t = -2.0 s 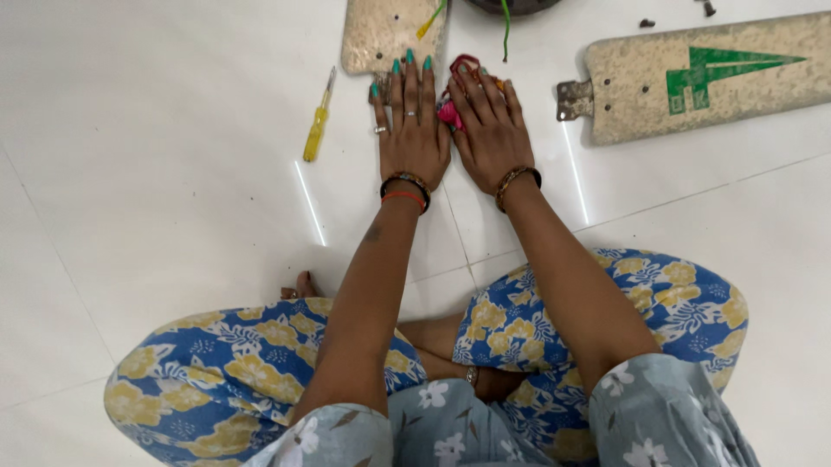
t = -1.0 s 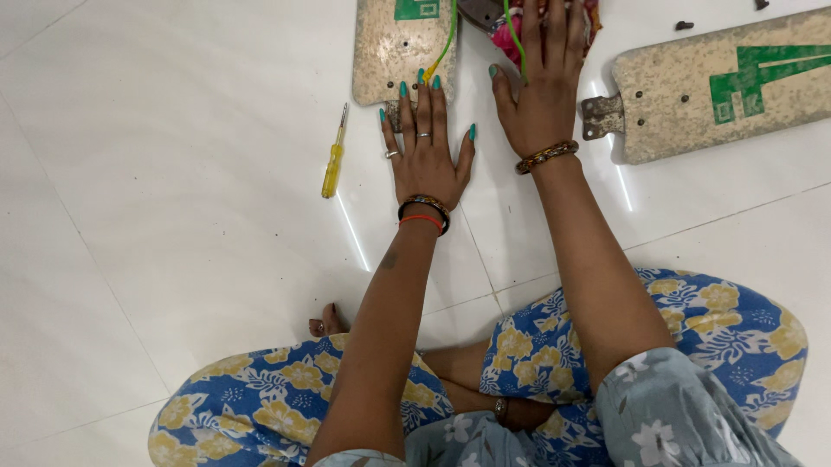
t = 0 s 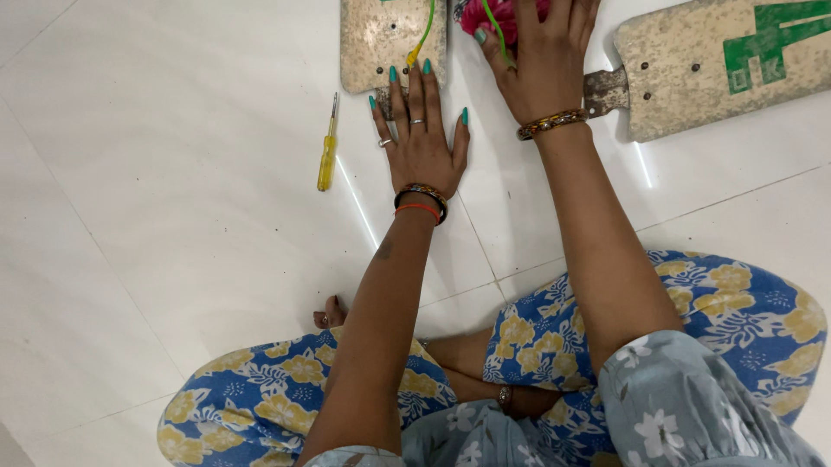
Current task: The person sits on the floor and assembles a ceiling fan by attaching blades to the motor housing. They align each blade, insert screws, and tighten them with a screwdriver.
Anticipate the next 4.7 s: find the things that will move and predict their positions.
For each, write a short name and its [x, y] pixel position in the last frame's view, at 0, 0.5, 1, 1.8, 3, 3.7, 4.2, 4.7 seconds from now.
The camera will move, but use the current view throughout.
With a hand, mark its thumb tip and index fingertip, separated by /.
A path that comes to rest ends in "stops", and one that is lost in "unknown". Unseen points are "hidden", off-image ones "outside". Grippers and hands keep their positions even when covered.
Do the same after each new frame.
pink patterned cloth: [500, 18] [506, 5] outside outside stops
left hand: [462, 118]/[425, 69] [477, 129]/[444, 66] [476, 132]/[447, 66] [495, 109]/[450, 36] [468, 181]/[451, 110] [482, 164]/[473, 98] [485, 163]/[478, 96] [463, 142]/[452, 83]
right hand: [492, 35]/outside [523, 9]/outside [481, 42]/outside [518, 45]/outside [567, 108]/[589, 10] [548, 66]/outside [573, 20]/outside outside

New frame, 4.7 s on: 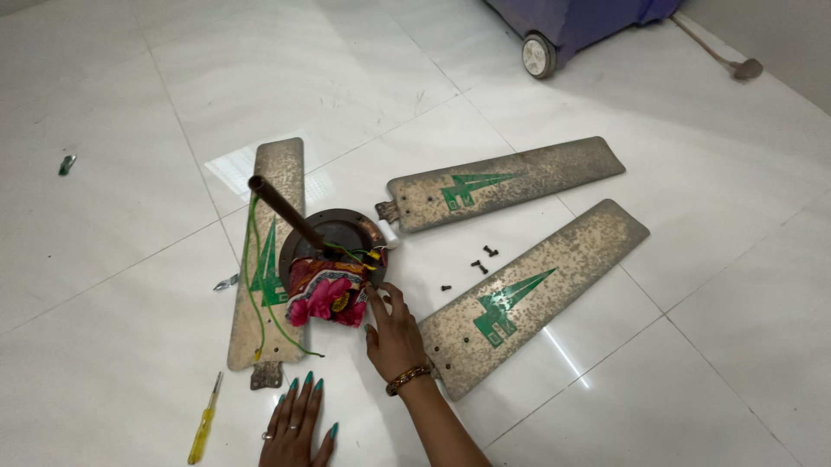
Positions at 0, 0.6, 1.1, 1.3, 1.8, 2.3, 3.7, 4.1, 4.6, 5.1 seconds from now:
pink patterned cloth: [326, 293] [326, 293] [333, 296] [330, 288] [325, 284] [316, 283] [352, 290] [355, 306] [366, 298] [357, 287]
dark brown fan motor with downrod: [334, 254] [334, 254] [334, 254] [334, 254] [334, 254] [334, 254] [338, 275] [335, 272] [348, 269] [348, 269]
left hand: [331, 428]/[314, 387] [337, 433]/[319, 389] [348, 341]/[320, 309] [362, 285]/[319, 260] [361, 282]/[320, 257] [354, 275]/[320, 251] [374, 305]/[368, 268] [376, 318]/[353, 286] [377, 360]/[337, 327] [387, 366]/[344, 328]
right hand: [368, 329]/[369, 284] [372, 350]/[375, 294] [371, 348]/[373, 292] [371, 352]/[375, 295] [368, 352]/[374, 295] [370, 352]/[375, 297] [377, 363]/[377, 314] [376, 348]/[384, 323] [389, 343]/[403, 310] [331, 336]/[322, 294]

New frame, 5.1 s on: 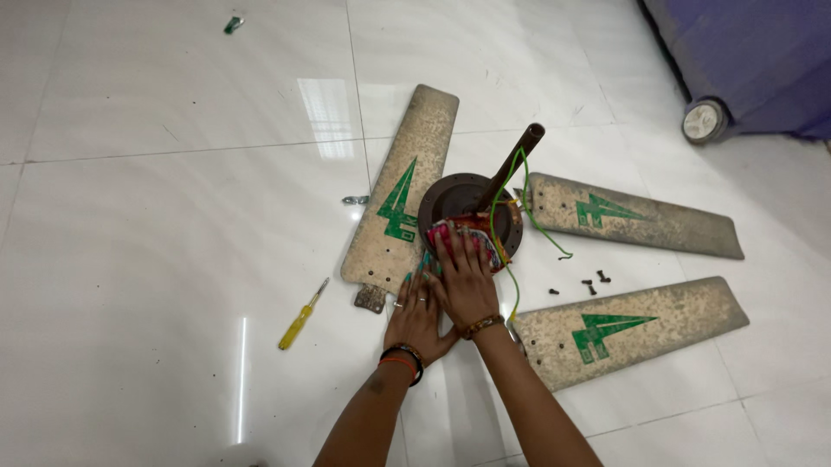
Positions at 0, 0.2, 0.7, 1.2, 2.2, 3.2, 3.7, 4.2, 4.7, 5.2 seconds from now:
pink patterned cloth: [465, 243] [449, 218] [447, 198] [472, 258] [470, 232] [517, 215] [449, 212] [455, 210] [485, 285] [461, 298]
right hand: [427, 274]/[439, 233] [402, 246]/[424, 204] [401, 225]/[428, 184] [467, 285]/[444, 261] [444, 278]/[459, 232] [487, 231]/[511, 203] [400, 239]/[424, 203] [421, 243]/[430, 206] [490, 321]/[483, 280] [462, 331]/[472, 298]

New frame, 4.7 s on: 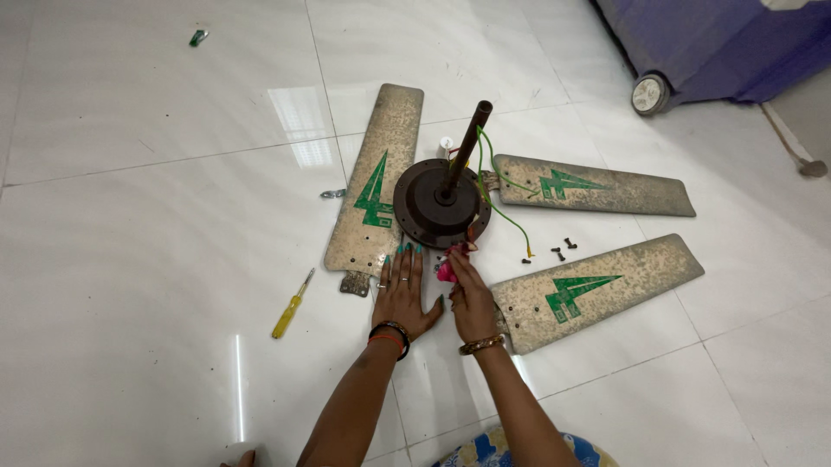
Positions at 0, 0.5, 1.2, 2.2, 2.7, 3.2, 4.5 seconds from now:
pink patterned cloth: [454, 262] [435, 277] [419, 272] [414, 262] [413, 265] [425, 262] [419, 283]
left hand: [440, 299]/[416, 251] [436, 307]/[417, 254] [412, 332]/[415, 281] [400, 308]/[418, 275] [405, 321]/[411, 277] [395, 329]/[421, 276] [362, 248]/[360, 259]
right hand: [461, 293]/[451, 256] [436, 305]/[443, 275] [415, 351]/[430, 282] [419, 332]/[413, 270] [424, 346]/[419, 271] [421, 343]/[437, 272] [374, 296]/[379, 265]

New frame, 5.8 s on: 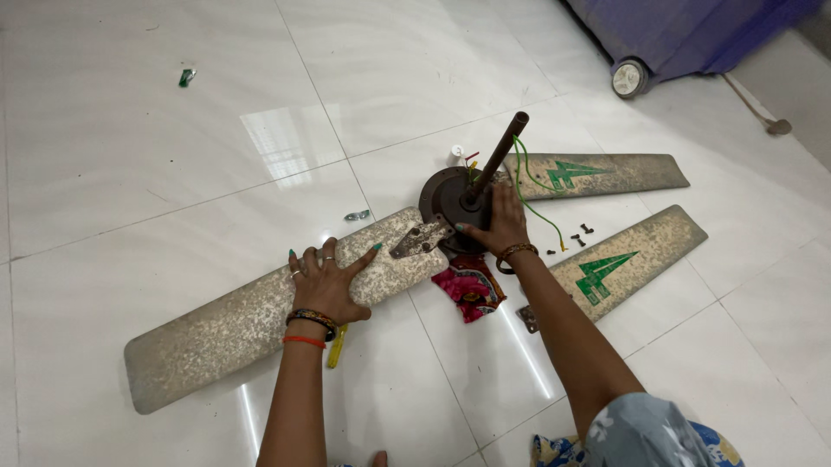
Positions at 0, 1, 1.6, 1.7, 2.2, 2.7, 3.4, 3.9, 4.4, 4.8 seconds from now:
small dark screw: [551, 252] [551, 252] [551, 252] [551, 252] [547, 246] [495, 242] [422, 209] [421, 204] [414, 211] [419, 207]
right hand: [463, 226]/[502, 183] [450, 233]/[502, 194] [441, 233]/[502, 194] [447, 233]/[503, 192] [546, 264]/[545, 254] [497, 241]/[502, 242] [436, 212]/[430, 205] [433, 214]/[432, 205] [428, 216]/[434, 205] [436, 211]/[435, 202]

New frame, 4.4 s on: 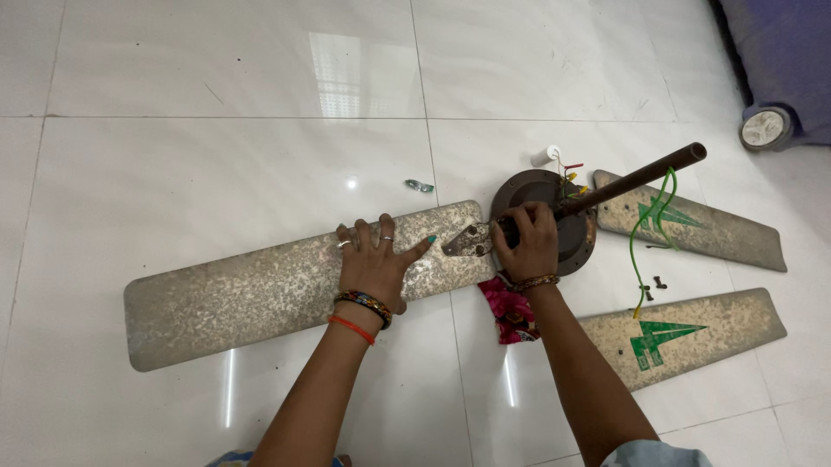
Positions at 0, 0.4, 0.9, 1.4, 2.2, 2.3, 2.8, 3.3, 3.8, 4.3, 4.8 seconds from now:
left hand: [396, 311]/[428, 242] [394, 303]/[427, 243] [393, 298]/[428, 242] [399, 313]/[429, 245] [401, 312]/[429, 244] [399, 309]/[429, 243] [397, 303]/[430, 244] [396, 298]/[431, 245] [397, 301]/[431, 244] [398, 296]/[433, 242] [398, 294]/[432, 244]

